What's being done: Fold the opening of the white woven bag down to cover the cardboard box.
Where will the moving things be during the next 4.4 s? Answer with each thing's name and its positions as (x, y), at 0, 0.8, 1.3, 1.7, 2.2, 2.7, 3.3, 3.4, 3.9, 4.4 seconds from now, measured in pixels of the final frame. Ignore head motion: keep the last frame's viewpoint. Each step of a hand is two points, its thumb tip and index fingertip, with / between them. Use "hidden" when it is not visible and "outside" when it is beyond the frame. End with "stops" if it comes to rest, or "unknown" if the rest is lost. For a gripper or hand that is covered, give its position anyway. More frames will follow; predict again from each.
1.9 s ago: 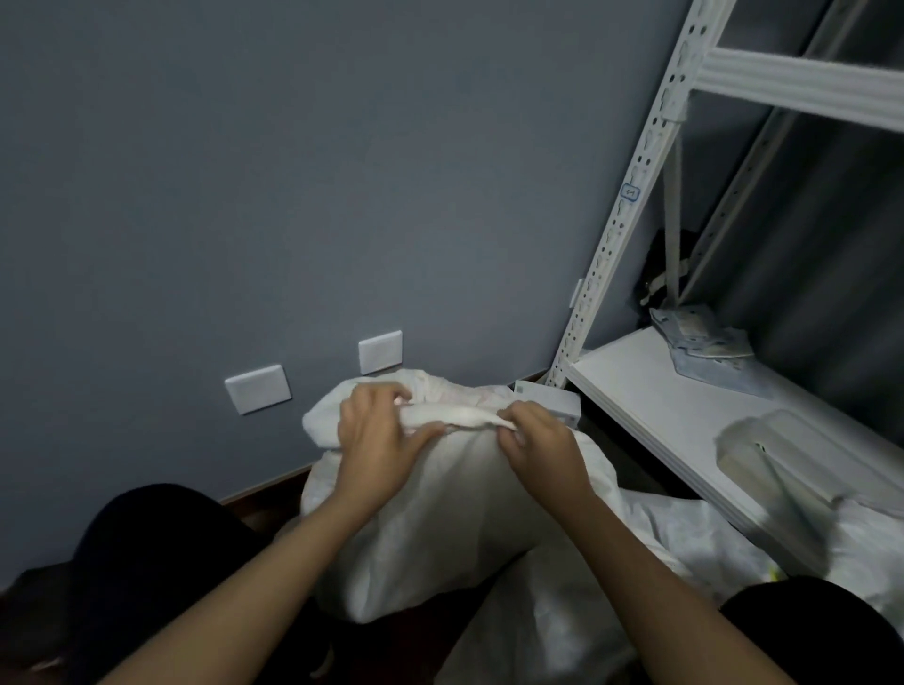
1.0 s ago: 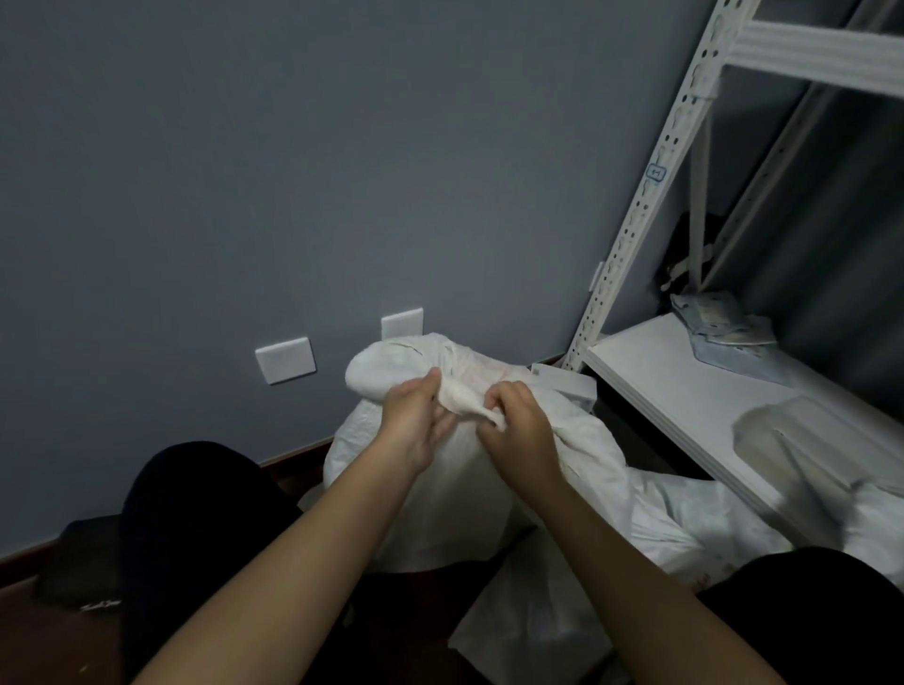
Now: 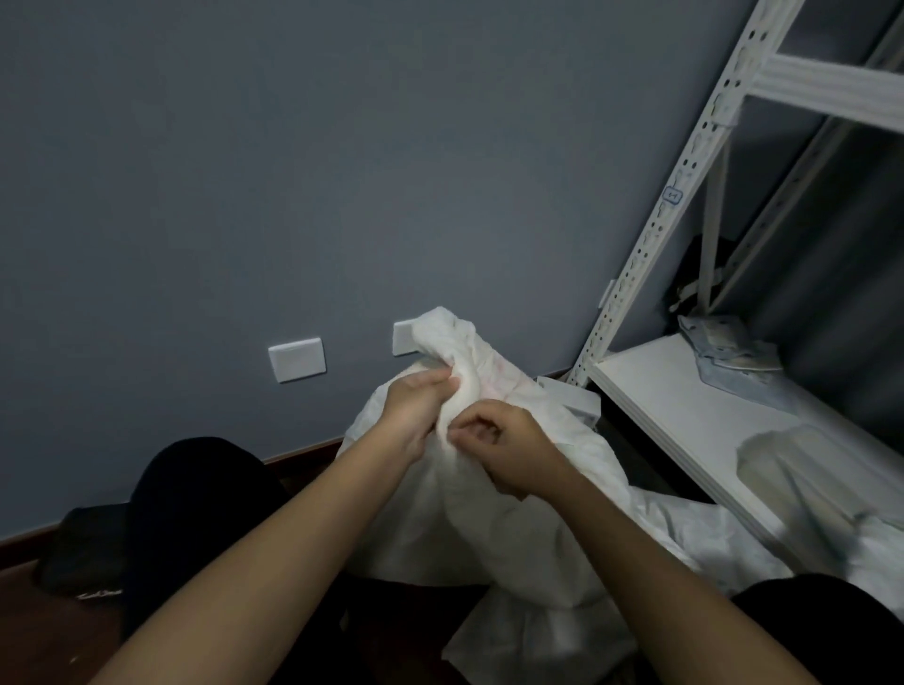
white woven bag: (466, 473) (497, 534) (486, 542) (471, 534) (463, 529) (471, 535) (513, 520) (523, 513) (566, 482) (561, 477)
left hand: (458, 384)/(460, 376) (483, 429)/(472, 406) (467, 451)/(464, 439) (433, 404)/(401, 425) (453, 392)/(425, 393) (447, 367)/(442, 389) (492, 363)/(478, 378) (483, 345)/(464, 364) (548, 373)/(546, 356) (557, 344)/(551, 351)
right hand: (455, 432)/(454, 428) (485, 446)/(489, 432) (479, 441)/(475, 424) (478, 433)/(473, 420) (455, 431)/(453, 417) (504, 410)/(500, 398) (515, 397)/(521, 390) (527, 386)/(536, 392) (564, 359)/(549, 376) (581, 378)/(569, 380)

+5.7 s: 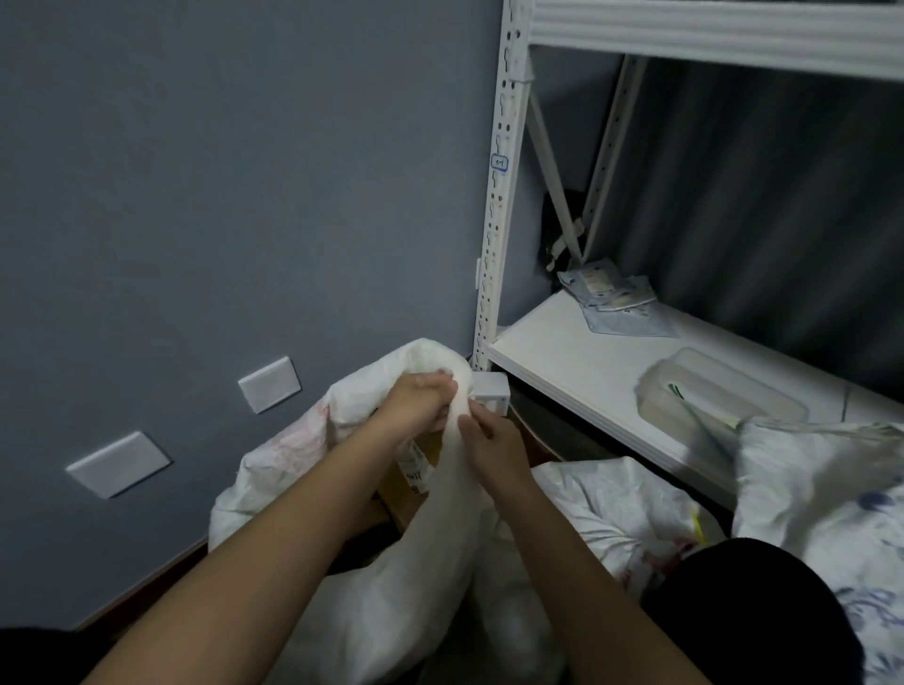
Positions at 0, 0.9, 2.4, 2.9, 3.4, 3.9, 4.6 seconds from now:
white woven bag: (421, 554) (402, 554) (380, 574) (371, 577) (333, 559) (340, 534) (349, 535)
left hand: (457, 387)/(465, 384) (440, 421)/(440, 404) (439, 451)/(452, 449) (423, 473)/(423, 493) (384, 482)/(373, 442) (395, 467)/(387, 427) (395, 468)/(399, 461)
right hand: (465, 410)/(456, 401) (463, 420)/(459, 419) (449, 468)/(441, 462) (431, 485)/(439, 413) (389, 455)/(395, 450) (408, 434)/(390, 419) (399, 470)/(392, 459)

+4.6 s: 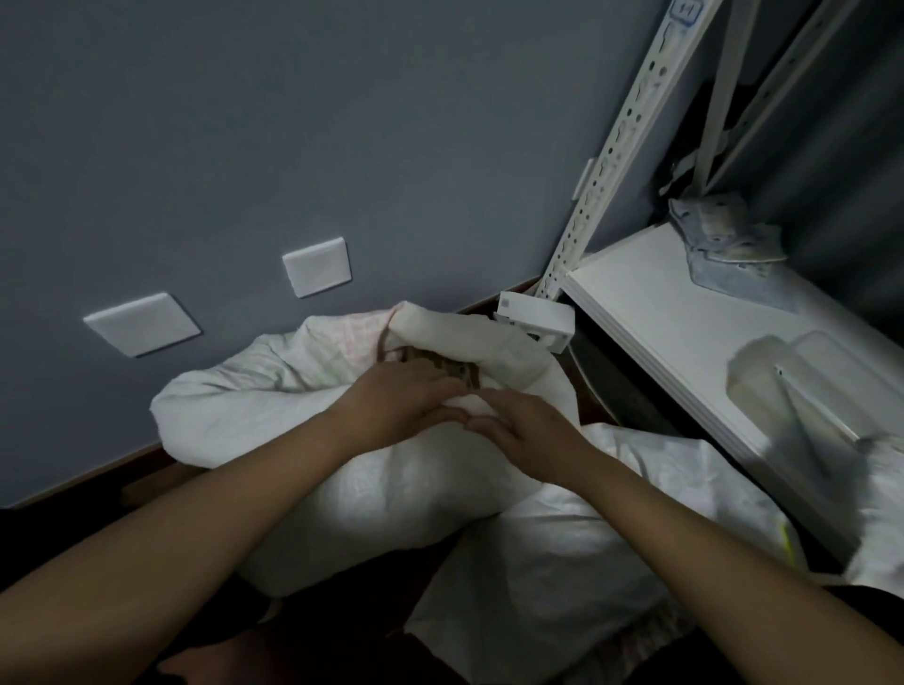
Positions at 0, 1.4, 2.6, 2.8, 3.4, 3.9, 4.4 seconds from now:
white woven bag: (395, 473) (381, 514) (331, 437) (336, 429) (336, 436) (319, 485) (317, 498)
left hand: (463, 412)/(465, 401) (430, 466)/(422, 434) (381, 445)/(387, 446) (378, 448)/(363, 446) (332, 451)/(339, 435) (290, 427)/(278, 429) (292, 452)/(308, 460)
right hand: (466, 414)/(456, 394) (439, 455)/(444, 463) (405, 491)/(407, 481) (391, 459)/(403, 454) (351, 506)/(350, 490) (335, 475)/(328, 460) (292, 457)/(309, 431)

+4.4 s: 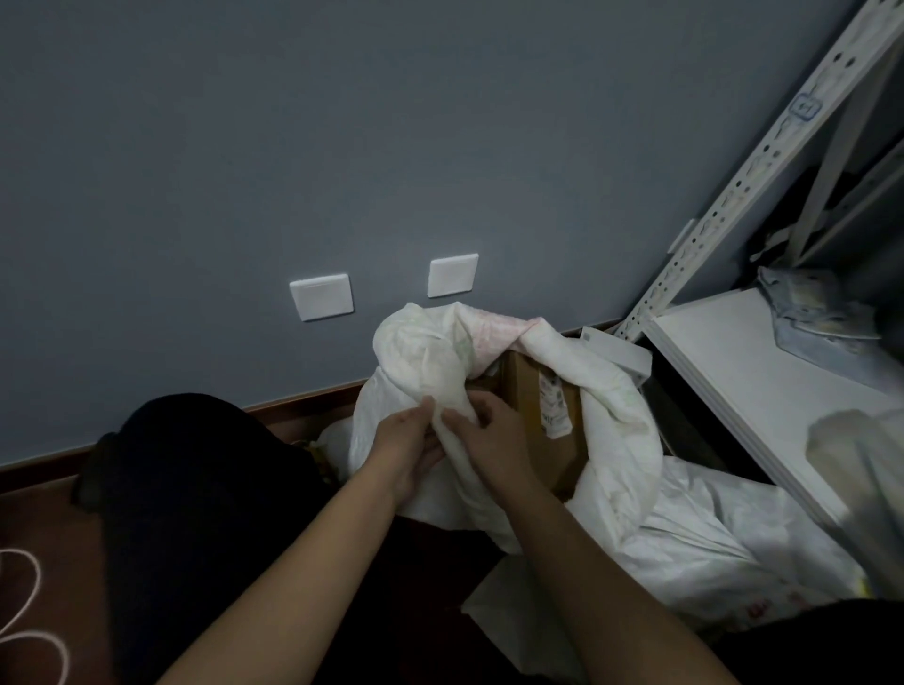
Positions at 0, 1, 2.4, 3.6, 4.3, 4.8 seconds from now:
white woven bag: (455, 445) (426, 446) (507, 554) (527, 509) (608, 455) (610, 436)
left hand: (440, 406)/(452, 414) (419, 367)/(414, 372) (459, 401)/(442, 378) (473, 355)/(475, 365) (508, 326)/(508, 333) (531, 309)/(519, 322)
right hand: (444, 407)/(454, 392) (433, 389)/(442, 383) (470, 420)/(464, 400) (492, 369)/(488, 349) (531, 335)/(528, 331) (558, 334)/(553, 318)

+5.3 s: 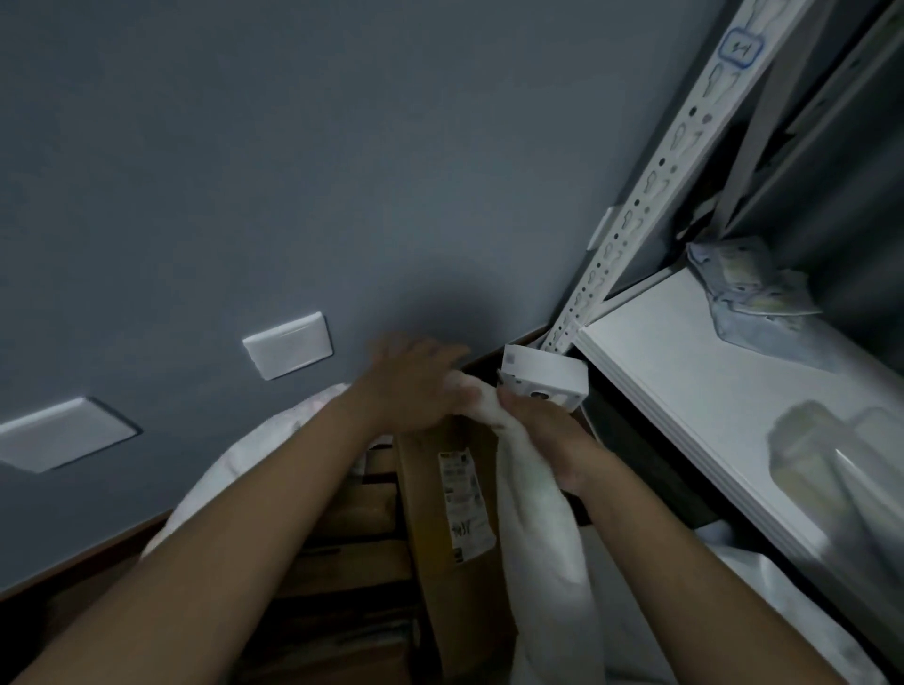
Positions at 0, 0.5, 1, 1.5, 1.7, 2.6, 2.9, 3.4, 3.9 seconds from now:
white woven bag: (534, 551) (536, 564) (559, 596) (543, 656) outside outside outside outside outside
left hand: (474, 381)/(463, 371) (518, 408)/(526, 382) (564, 432)/(527, 407) (591, 460)/(557, 437) (578, 520)/(553, 539) (599, 595)/(595, 601) (567, 585)/(572, 622) (525, 602)/(519, 590) (484, 633)/(461, 664)
right hand: (495, 390)/(481, 405) (518, 408)/(502, 412) (576, 425)/(557, 432) (587, 516)/(578, 484) (588, 522)/(581, 530) (599, 601)/(573, 575) (572, 625)/(552, 637) (554, 646)/(543, 616) (499, 645)/(533, 582)

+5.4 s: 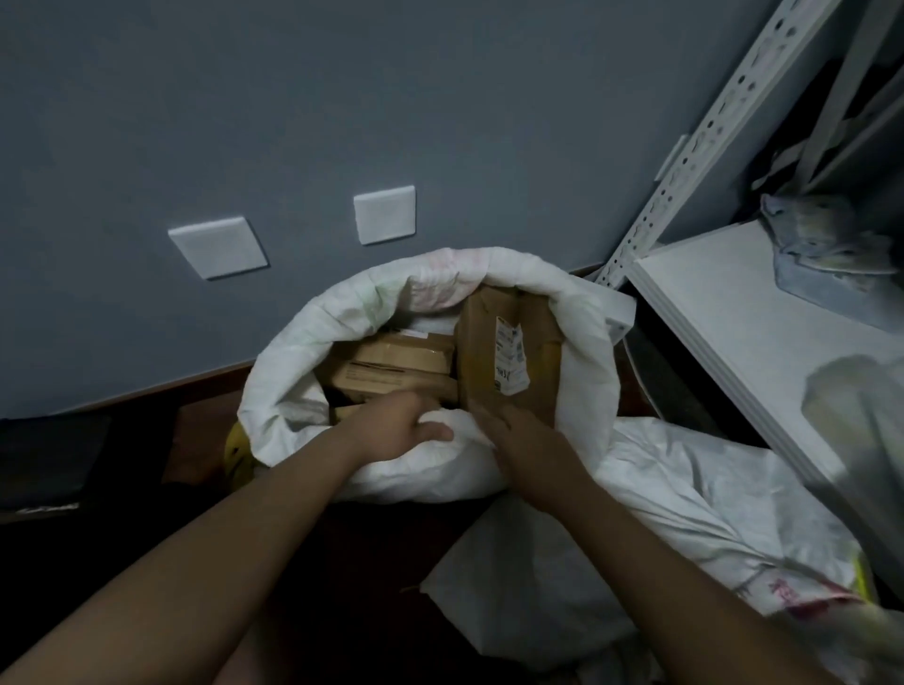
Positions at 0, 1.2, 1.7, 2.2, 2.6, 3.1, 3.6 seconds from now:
white woven bag: (438, 466) (412, 454) (377, 449) (350, 430) (334, 421) (330, 444) (328, 479)
left hand: (458, 429)/(442, 423) (386, 418)/(405, 428) (351, 424)/(352, 434) (327, 421)/(337, 416) (326, 418)/(319, 398) (315, 385)/(311, 396) (300, 394)/(319, 388)
right hand: (490, 452)/(471, 408) (420, 472)/(429, 451) (394, 464)/(392, 454) (353, 448)/(366, 426) (332, 480)/(357, 475) (348, 502)/(336, 498) (346, 371)/(310, 321)

